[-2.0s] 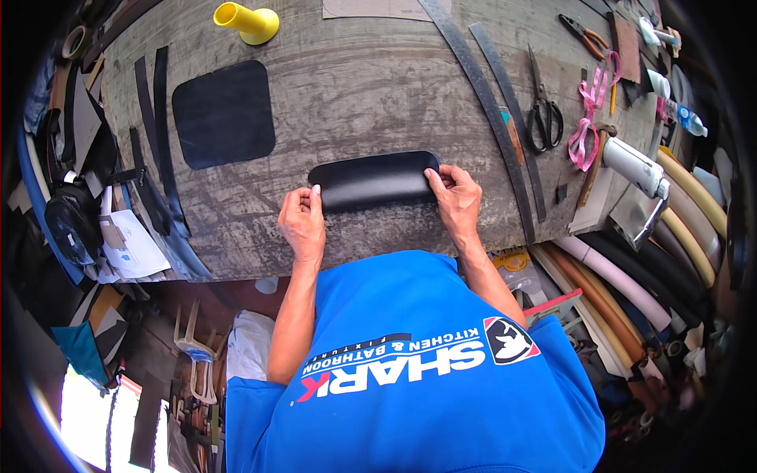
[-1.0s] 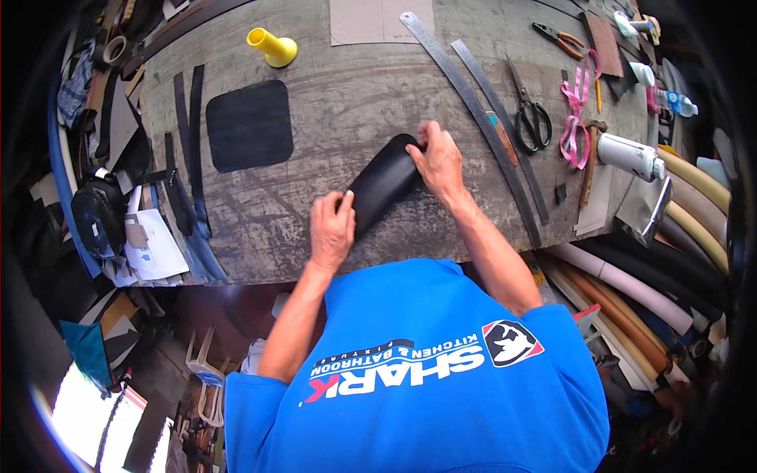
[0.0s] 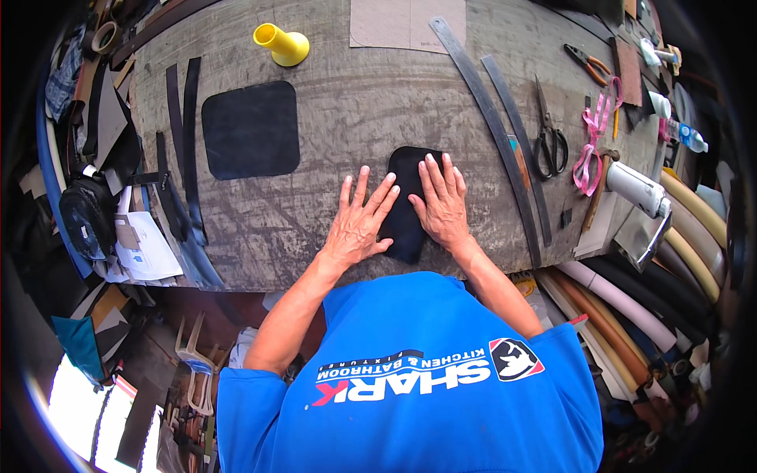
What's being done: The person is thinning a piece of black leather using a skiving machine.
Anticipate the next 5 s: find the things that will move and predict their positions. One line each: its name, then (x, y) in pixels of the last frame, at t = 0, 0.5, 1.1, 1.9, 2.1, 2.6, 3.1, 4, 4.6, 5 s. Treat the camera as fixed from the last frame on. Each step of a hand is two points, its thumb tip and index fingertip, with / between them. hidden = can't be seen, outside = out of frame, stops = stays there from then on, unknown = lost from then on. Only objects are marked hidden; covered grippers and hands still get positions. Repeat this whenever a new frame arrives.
wood-handled skiving knife: (519, 161) (519, 161) (519, 161) (519, 161) (516, 157) (517, 160) (509, 170) (460, 168) (458, 166) (525, 211)
left hand: (388, 242)/(399, 187) (388, 244)/(396, 188) (391, 236)/(399, 188) (416, 177)/(433, 156) (418, 178)/(434, 156) (421, 180)/(435, 159) stops
right hand: (414, 197)/(423, 163) (412, 199)/(421, 164) (408, 199)/(418, 163) (524, 179)/(531, 173) (505, 183)/(531, 172) (515, 179)/(532, 171) (517, 186)/(522, 173) (453, 180)/(454, 163) (451, 175)/(451, 160) (503, 201)/(501, 193)

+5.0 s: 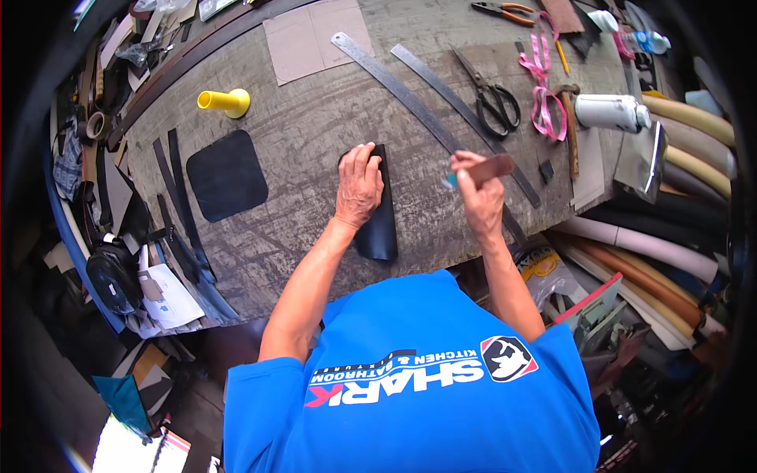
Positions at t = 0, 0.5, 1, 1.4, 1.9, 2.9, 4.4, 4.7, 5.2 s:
larger black leather piece: (373, 203) (372, 197) (341, 184) (334, 178) (334, 176) (332, 174) (332, 176) stops
wood-handled skiving knife: (480, 171) (418, 257) (396, 145) (371, 127) (363, 125) (394, 123) (388, 203) (394, 198) (382, 125)
left hand: (376, 172)/(380, 154) (369, 166)/(376, 149) (315, 200)/(297, 188) (322, 203)/(291, 196) (316, 207)/(289, 197) (356, 188)/(371, 169) (356, 170)/(363, 140) stops
right hand: (461, 170)/(456, 163) (398, 256)/(405, 251) (382, 159)/(392, 144) (375, 148)/(368, 114) (368, 146)/(363, 104) (387, 142)/(392, 98) (399, 203)/(381, 173) (398, 193)/(385, 167) (385, 145)/(381, 127)

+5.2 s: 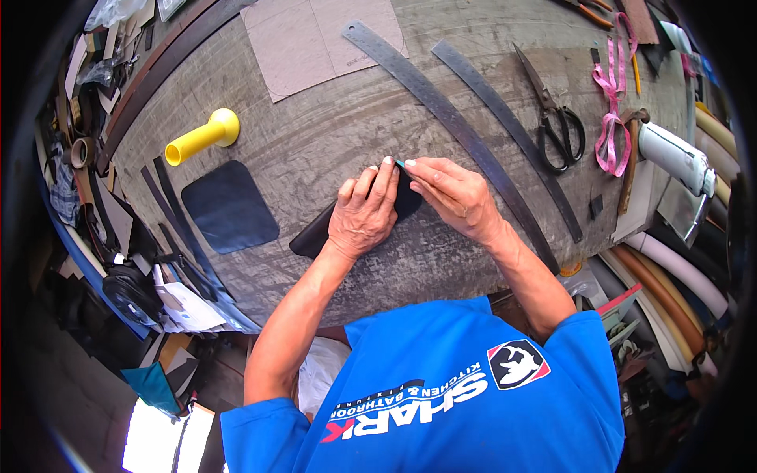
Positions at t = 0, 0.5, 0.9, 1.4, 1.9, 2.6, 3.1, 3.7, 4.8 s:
larger black leather piece: (356, 213) (355, 211) (353, 214) (366, 202) (339, 240) (387, 280) (371, 260) (358, 253) (365, 261)
wood-handled skiving knife: (416, 171) (414, 168) (411, 168) (527, 238) (553, 228) (557, 237) stops
left hand: (384, 203)/(395, 168) (384, 203)/(395, 168) (386, 203)/(396, 167) (348, 206)/(326, 185) (333, 249)/(323, 238) (379, 273)/(391, 262) (341, 260)/(332, 245) (311, 234)/(304, 225) (384, 253)/(375, 236)
right hand: (417, 185)/(413, 164) (419, 185)/(411, 164) (407, 171)/(403, 156) (525, 222)/(520, 213) (542, 217)/(559, 204) (373, 283)/(379, 263) (409, 233)/(419, 218) (403, 248)/(406, 248) (415, 258)/(408, 244)

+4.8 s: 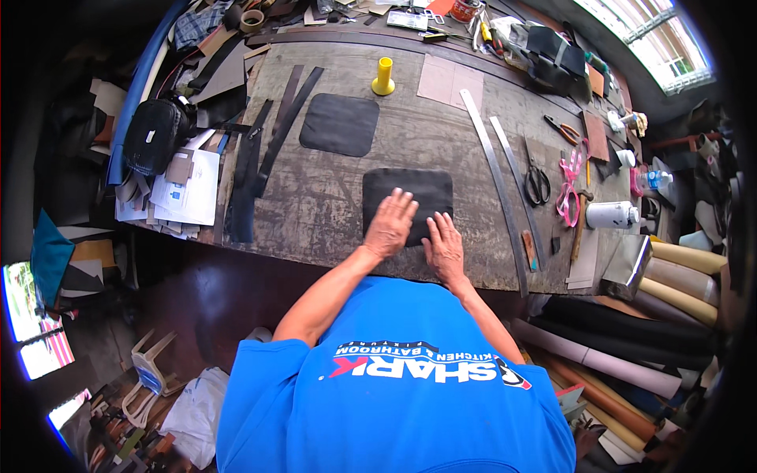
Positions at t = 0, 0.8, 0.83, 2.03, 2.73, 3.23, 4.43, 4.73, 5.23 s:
left hand: (410, 222)/(414, 202) (414, 216)/(410, 187) (412, 214)/(409, 186) (413, 230)/(401, 196) (389, 208)/(372, 180) unknown
right hand: (428, 240)/(432, 220) (420, 193)/(421, 172) (417, 191)/(418, 169) (423, 244)/(444, 219) (489, 200)/(502, 189) (503, 191)/(511, 183) (467, 221)/(479, 204) (467, 222)/(480, 204) (471, 213)/(483, 195)

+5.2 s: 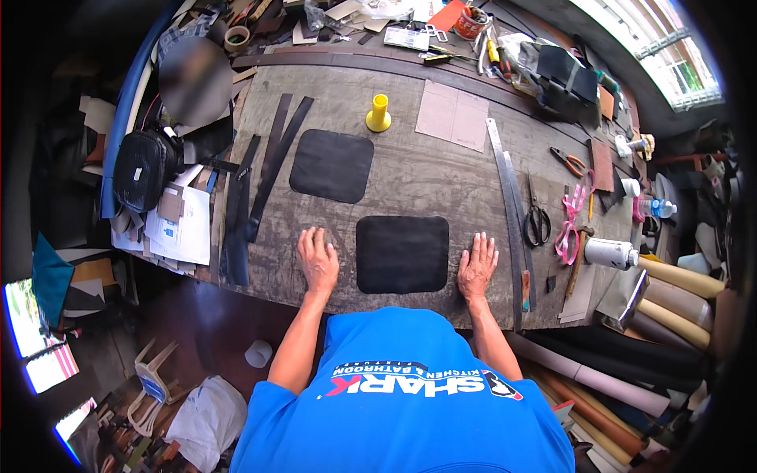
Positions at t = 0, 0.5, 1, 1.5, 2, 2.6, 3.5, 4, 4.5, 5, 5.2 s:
smaller black leather piece: (331, 166) (331, 166) (331, 166) (331, 166) (331, 166) (331, 166) (333, 167) (397, 240) (393, 252) stops
left hand: (333, 247)/(327, 230) (329, 247)/(320, 228) (330, 242)/(317, 222) (328, 238)/(315, 219) unknown
right hand: (467, 251)/(480, 234) (474, 233)/(489, 214) (475, 229)/(492, 210) unknown

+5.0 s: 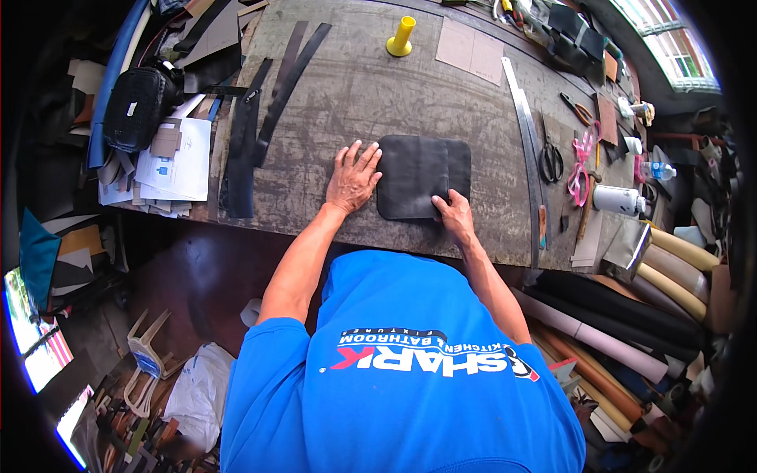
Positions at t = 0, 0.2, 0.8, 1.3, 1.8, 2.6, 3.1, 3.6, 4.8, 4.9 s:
left hand: (380, 174)/(380, 151) (378, 172)/(380, 151) (376, 173)/(379, 150) (383, 197)/(378, 149) (380, 199)/(375, 149) (374, 203)/(380, 154) (425, 177)/(432, 158) (429, 179)/(433, 150) (418, 167)/(424, 143) (418, 168)/(424, 144)
right hand: (435, 197)/(437, 198) (435, 197)/(438, 198) (434, 195)/(436, 196) (432, 195)/(439, 198) (443, 194)/(444, 195) (434, 208)/(435, 189) (433, 214)/(434, 194) (428, 243)/(434, 218) (479, 246)/(485, 231) (482, 243)/(488, 229)

